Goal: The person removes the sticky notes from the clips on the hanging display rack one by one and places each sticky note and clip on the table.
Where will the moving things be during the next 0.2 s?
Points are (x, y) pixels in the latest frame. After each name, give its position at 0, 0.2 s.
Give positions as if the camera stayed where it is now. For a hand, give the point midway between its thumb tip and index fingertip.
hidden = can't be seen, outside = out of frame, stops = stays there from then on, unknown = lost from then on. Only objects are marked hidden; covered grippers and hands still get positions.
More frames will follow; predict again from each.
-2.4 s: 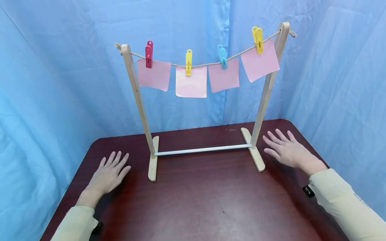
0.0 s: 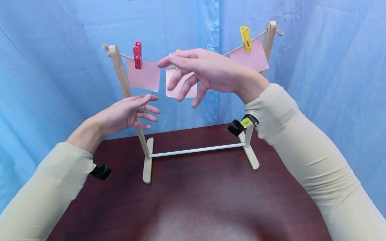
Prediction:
right hand: (168, 66) (159, 60)

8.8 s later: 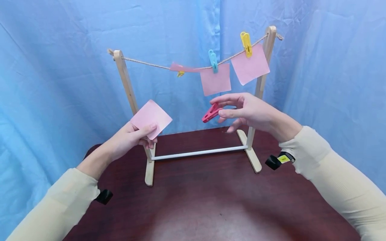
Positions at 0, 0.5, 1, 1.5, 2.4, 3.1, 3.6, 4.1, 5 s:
red clothespin: (211, 113) (228, 124) (239, 134) (241, 150) (239, 156) (239, 158) (240, 162) stops
pink sticky note: (151, 119) (152, 135) (154, 151) (159, 164) (161, 169) (160, 171) (163, 171) stops
left hand: (160, 131) (158, 147) (160, 162) (164, 173) (163, 177) (162, 177) (159, 171) (159, 171) (160, 158)
right hand: (218, 109) (234, 124) (246, 135) (248, 149) (245, 156) (245, 156) (245, 156) (245, 156) (233, 141)

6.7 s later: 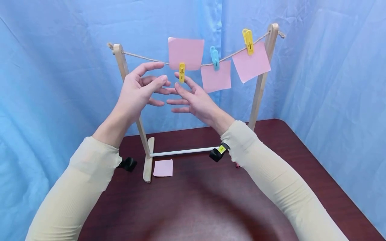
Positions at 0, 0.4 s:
left hand: (169, 73) (174, 63)

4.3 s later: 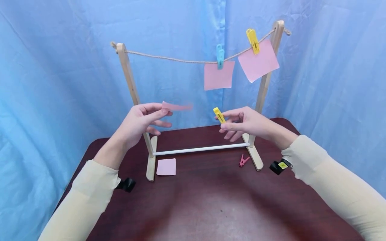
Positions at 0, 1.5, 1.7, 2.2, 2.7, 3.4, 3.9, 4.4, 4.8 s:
yellow clothespin: (220, 116) (234, 144) (234, 145) (233, 153) (233, 156) stops
pink sticky note: (177, 106) (190, 148) (191, 152) (193, 164) (192, 168) stops
left hand: (174, 111) (187, 144) (188, 147) (192, 158) (191, 161) (187, 162) (186, 162) (186, 163) (185, 157)
right hand: (222, 123) (237, 149) (238, 149) (239, 152) (237, 154) (239, 154) (238, 155) (238, 155) (240, 152)

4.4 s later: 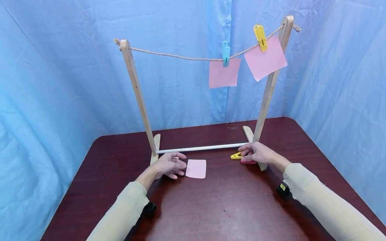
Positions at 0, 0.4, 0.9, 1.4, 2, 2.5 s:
left hand: (189, 161) (188, 155) (189, 144) (191, 138) (196, 129) (203, 116)
right hand: (242, 154) (244, 151) (240, 144) (238, 138) (238, 128) (239, 121)

